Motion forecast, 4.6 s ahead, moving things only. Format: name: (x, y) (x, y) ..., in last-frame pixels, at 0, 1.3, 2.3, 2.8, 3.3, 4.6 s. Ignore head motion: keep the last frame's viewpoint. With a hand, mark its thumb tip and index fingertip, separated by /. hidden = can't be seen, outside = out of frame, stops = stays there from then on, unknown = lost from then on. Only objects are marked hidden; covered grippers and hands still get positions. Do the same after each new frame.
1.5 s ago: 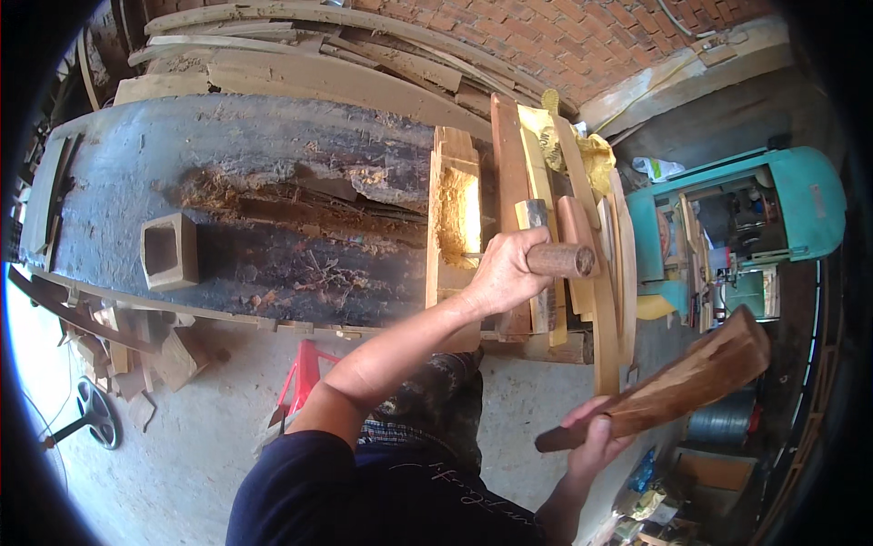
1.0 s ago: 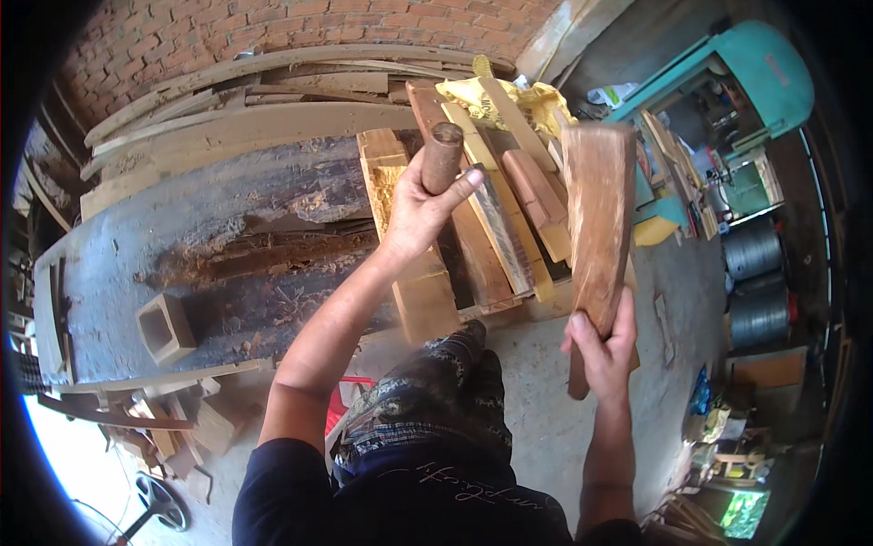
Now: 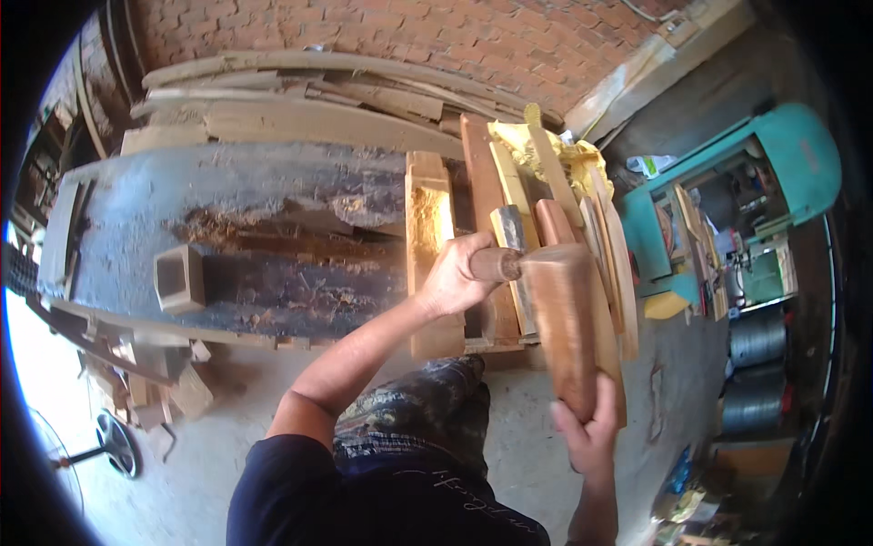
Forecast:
wooden-handled chisel: (486, 263) (504, 293) (506, 306) (488, 333) (491, 329) (491, 305)
wooden club mallet: (566, 334) (569, 360) (686, 440) (549, 381) (671, 423) (571, 359)
left hand: (511, 275)/(497, 264) (510, 302)/(509, 283) (528, 315)/(511, 295) (510, 340)/(500, 322) (519, 326)/(500, 318) (515, 308)/(497, 292)
right hand: (563, 407)/(590, 376) (556, 425)/(577, 393) (583, 448)/(613, 413) (521, 422)/(540, 408) (594, 449)/(601, 435) (563, 427)/(582, 399)

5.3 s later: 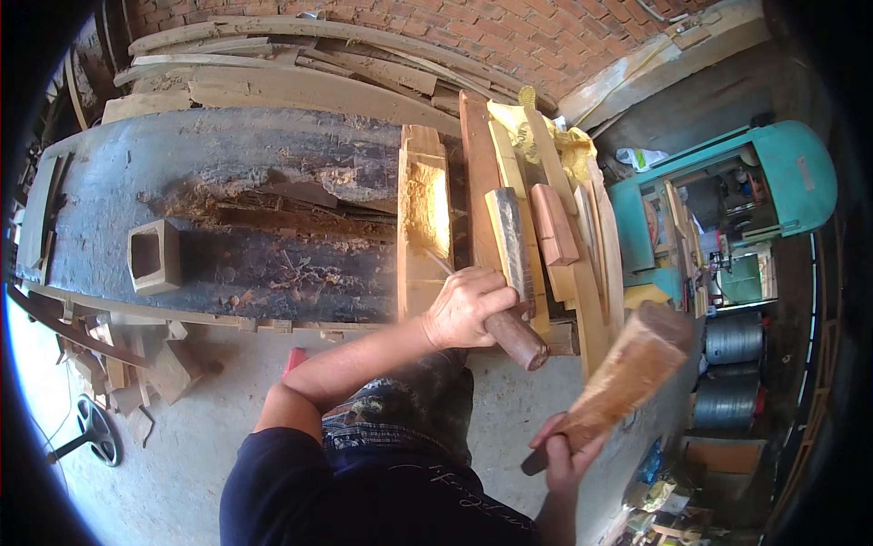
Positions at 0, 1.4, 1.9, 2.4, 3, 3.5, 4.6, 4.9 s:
wooden-handled chisel: (496, 319) (474, 293) (475, 310) (465, 292) (440, 324) (435, 305) (425, 294) (427, 293)
wooden club mallet: (611, 385) (571, 353) (530, 365) (606, 419) (513, 355) (497, 351) (538, 417) (483, 370)
left hand: (515, 317)/(504, 303) (493, 291)/(478, 281) (493, 310)/(482, 295) (488, 287)/(477, 277) (455, 325)/(465, 312) (456, 300)/(451, 289) (450, 277)/(444, 273) (448, 272)/(444, 270)
right hand: (548, 434)/(586, 400) (550, 416)/(575, 383) (501, 409)/(525, 393) (510, 423)/(535, 406) (476, 398)/(498, 383) (469, 391)/(483, 379) (471, 410)/(481, 395) (446, 400)/(474, 378)

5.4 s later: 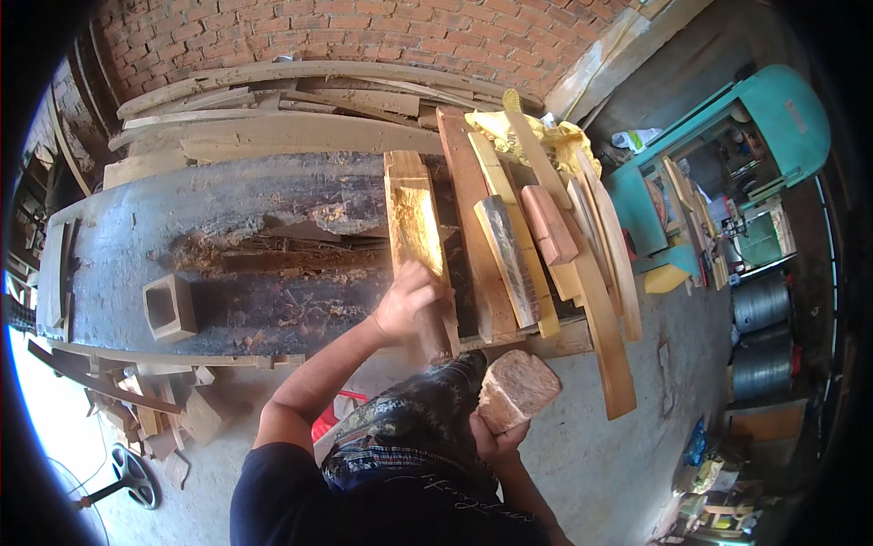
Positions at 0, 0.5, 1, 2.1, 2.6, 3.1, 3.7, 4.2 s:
wooden-handled chisel: (427, 318) (437, 307) (433, 317) (434, 322) (437, 323) (443, 307) (444, 314) (432, 309)
wooden club mallet: (513, 396) (531, 399) (560, 444) (477, 366) (514, 397) (557, 430) (523, 381) (471, 360)
left hand: (449, 300)/(440, 296) (448, 291)/(447, 287) (454, 301)/(446, 296) (453, 311)/(453, 300) (447, 317)/(455, 304) (459, 294)/(457, 288) (453, 303)/(460, 289) (455, 296)/(452, 284)
right hand: (473, 419)/(493, 401) (477, 417)/(491, 404) (480, 434)/(492, 419) (467, 406)/(485, 393) (478, 416)/(491, 410) (483, 431)/(488, 429) (485, 419)/(508, 399) (468, 409)/(487, 393)

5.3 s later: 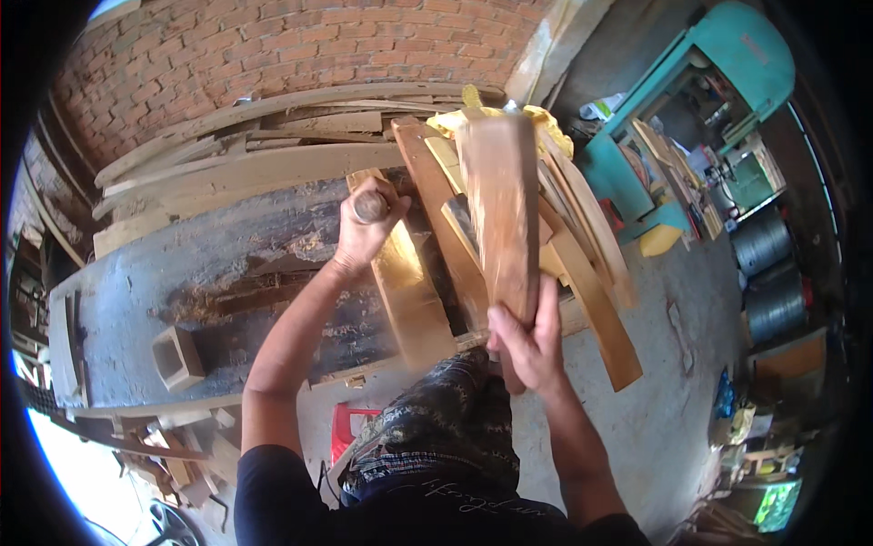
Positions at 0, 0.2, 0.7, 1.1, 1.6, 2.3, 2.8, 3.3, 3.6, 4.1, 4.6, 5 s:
wooden-handled chisel: (370, 210) (372, 185) (382, 180) (393, 166) (391, 156) (389, 146) (388, 138) (351, 126) (363, 157) (388, 162) (388, 153) (384, 140)
wooden club mallet: (506, 246) (462, 213) (474, 157) (484, 143) (473, 174) (466, 153) (464, 122) (460, 79) (451, 155) (524, 117) (464, 159) (467, 142)
left hand: (411, 211)/(398, 213) (407, 186)/(395, 186) (415, 186)/(405, 181) (420, 180)/(411, 175) (418, 169)/(404, 168) (416, 162)/(405, 156) (412, 154)/(401, 151) (385, 139)/(373, 136) (398, 168)/(384, 170) (416, 174)/(406, 170) (415, 168)/(403, 167) (413, 159)/(399, 155)
right hand: (492, 318)/(509, 283) (468, 274)/(487, 243) (477, 251)/(502, 214) (479, 235)/(508, 205) (465, 203)/(485, 182) (455, 163)/(481, 143) (447, 136)/(475, 120) (439, 116)/(469, 100) (449, 186)/(469, 165) (486, 146)/(516, 137) (473, 182)/(489, 165) (465, 170)/(484, 151)

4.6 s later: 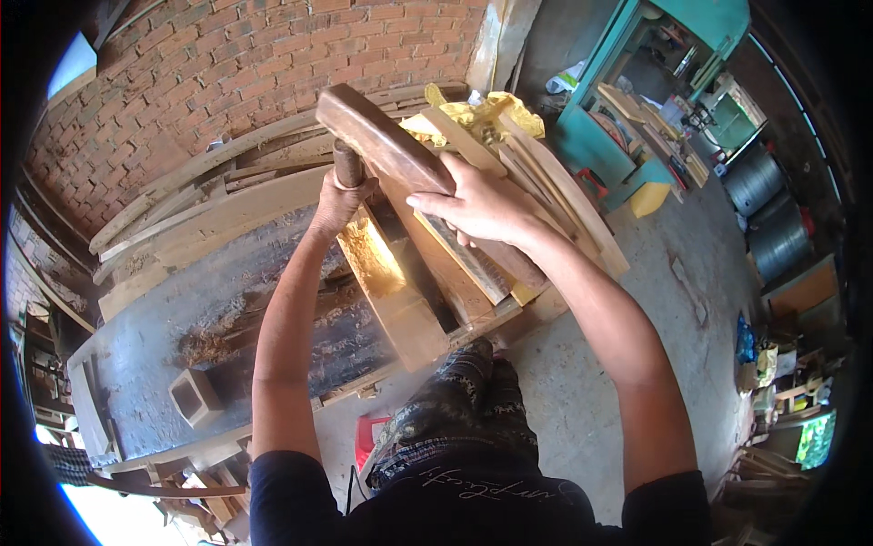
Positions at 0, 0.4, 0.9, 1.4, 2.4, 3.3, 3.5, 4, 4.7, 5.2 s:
wooden-handled chisel: (348, 172) (342, 160) (337, 155) (350, 162) (346, 185) (346, 163) (350, 158) (348, 156) (342, 161) (329, 152)
wooden club mallet: (409, 167) (410, 149) (407, 92) (402, 154) (413, 105) (388, 136) (408, 70) (387, 128) (362, 138) (398, 85)
left hand: (376, 180)/(364, 182) (372, 172)/(359, 171) (367, 170)/(357, 169) (377, 178)/(363, 174) (376, 190)/(361, 188) (376, 174)/(362, 167) (374, 171)/(357, 164) (374, 169)/(356, 160) (373, 163)/(363, 151) (361, 158)/(347, 156)
right hand: (420, 187)/(436, 166) (411, 177)/(430, 153) (400, 135)/(425, 114) (409, 184)/(437, 144) (403, 154)/(432, 131) (380, 162)/(412, 118) (388, 111)/(416, 83) (386, 152)/(414, 112) (372, 162)/(397, 107) (385, 115)/(405, 90)

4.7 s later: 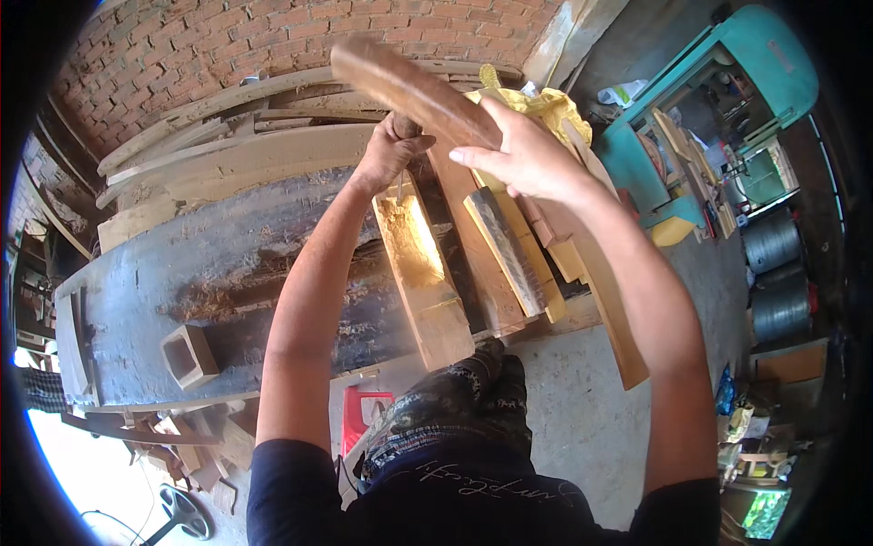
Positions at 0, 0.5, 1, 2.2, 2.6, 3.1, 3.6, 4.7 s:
wooden-handled chisel: (401, 131) (389, 118) (370, 147) (390, 156) (402, 155) (389, 141) (387, 129) (385, 160)
wooden club mallet: (443, 116) (506, 71) (534, 90) (557, 89) (467, 127) (480, 109) (506, 78) (526, 119)
left hand: (436, 142)/(427, 125) (425, 133)/(408, 126) (407, 155)/(390, 155) (425, 159)/(409, 156) (426, 159)/(418, 146) (421, 146)/(404, 145) (417, 139)/(399, 140) (420, 166)/(407, 167)
right hand: (454, 148)/(486, 91) (491, 103)/(506, 77) (532, 136)/(535, 123) (519, 114)/(526, 70) (473, 162)/(492, 109) (474, 144)/(495, 116) (475, 113)/(495, 97) (521, 159)/(534, 152)

